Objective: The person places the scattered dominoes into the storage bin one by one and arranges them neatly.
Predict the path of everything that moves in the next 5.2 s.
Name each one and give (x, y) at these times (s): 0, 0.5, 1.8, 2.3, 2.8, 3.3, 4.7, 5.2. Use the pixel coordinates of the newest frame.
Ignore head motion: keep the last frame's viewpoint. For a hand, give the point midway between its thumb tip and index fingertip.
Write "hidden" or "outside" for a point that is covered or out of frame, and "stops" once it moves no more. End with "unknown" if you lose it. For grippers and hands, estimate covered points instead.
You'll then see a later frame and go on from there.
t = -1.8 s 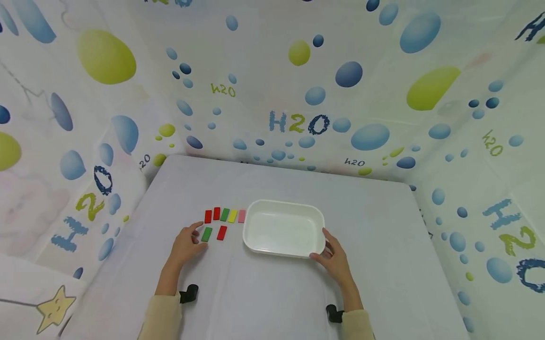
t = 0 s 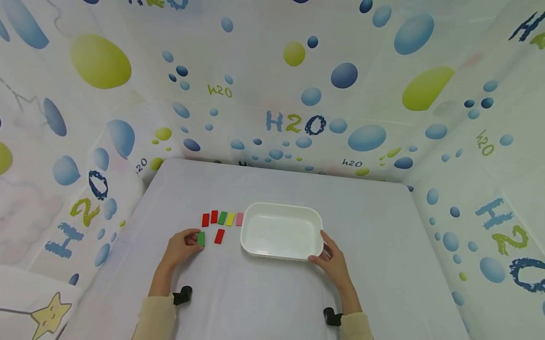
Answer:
green domino: (201, 239) (210, 226) (275, 214) (293, 218) (300, 222) (303, 227) (309, 237) (309, 236)
left hand: (195, 239) (204, 226) (268, 213) (286, 219) (294, 222) (297, 227) (301, 235) (303, 232)

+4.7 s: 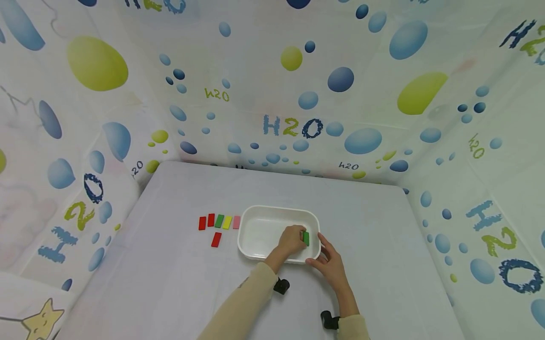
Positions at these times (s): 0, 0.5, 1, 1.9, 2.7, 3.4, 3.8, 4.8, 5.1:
left hand: (298, 238) (300, 235) (297, 220) (210, 196) (196, 223) (196, 223) (196, 223) (191, 225) (190, 224)

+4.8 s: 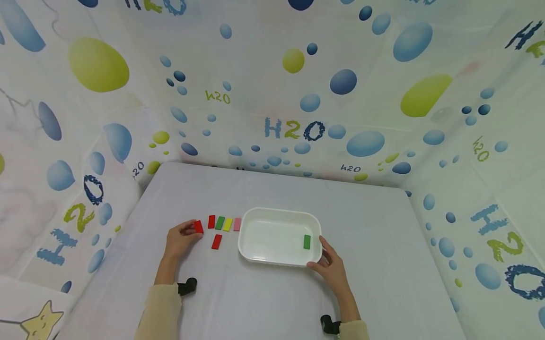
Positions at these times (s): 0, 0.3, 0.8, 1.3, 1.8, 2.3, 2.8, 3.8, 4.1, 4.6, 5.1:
red domino: (198, 227) (197, 227) (210, 214) (239, 211) (270, 217) (288, 224) (296, 230) (300, 239) stops
left hand: (191, 227) (191, 227) (203, 214) (233, 211) (263, 216) (281, 224) (288, 229) (292, 238) stops

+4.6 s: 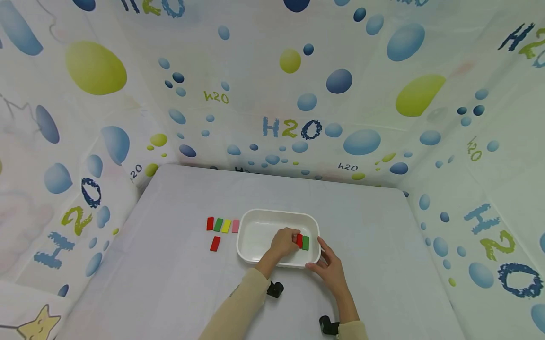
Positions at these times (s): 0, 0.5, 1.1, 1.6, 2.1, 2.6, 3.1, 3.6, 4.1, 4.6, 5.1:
left hand: (292, 240) (291, 240) (292, 239) (292, 233) (270, 223) (212, 228) (207, 240) (209, 242) (210, 243) (211, 244) (206, 242)

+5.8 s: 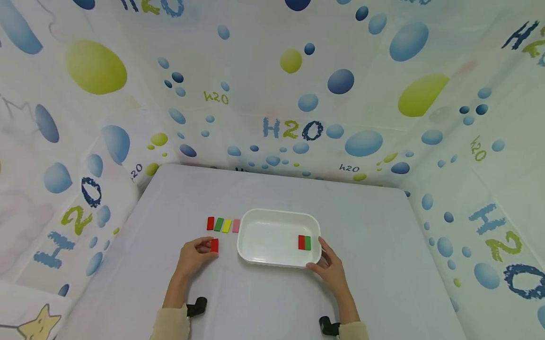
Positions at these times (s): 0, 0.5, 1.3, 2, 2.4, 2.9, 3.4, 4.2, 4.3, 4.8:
red domino: (215, 246) (214, 232) (255, 221) (284, 226) (291, 230) (293, 232) (295, 235) (294, 239) stops
left hand: (209, 246) (209, 231) (250, 222) (278, 227) (283, 230) (286, 232) (288, 235) stops

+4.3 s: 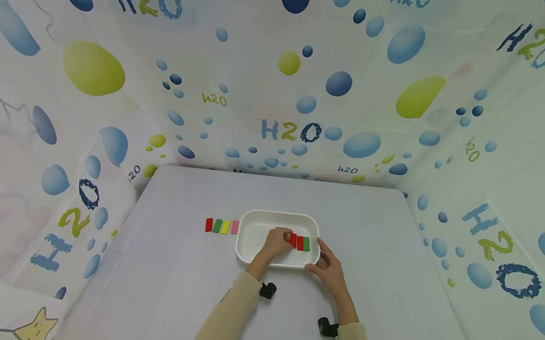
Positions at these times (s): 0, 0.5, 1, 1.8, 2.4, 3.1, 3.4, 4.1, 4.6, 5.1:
left hand: (285, 239) (285, 240) (285, 240) (286, 239) (267, 213) (200, 203) (190, 213) (195, 223) (201, 224) (202, 225)

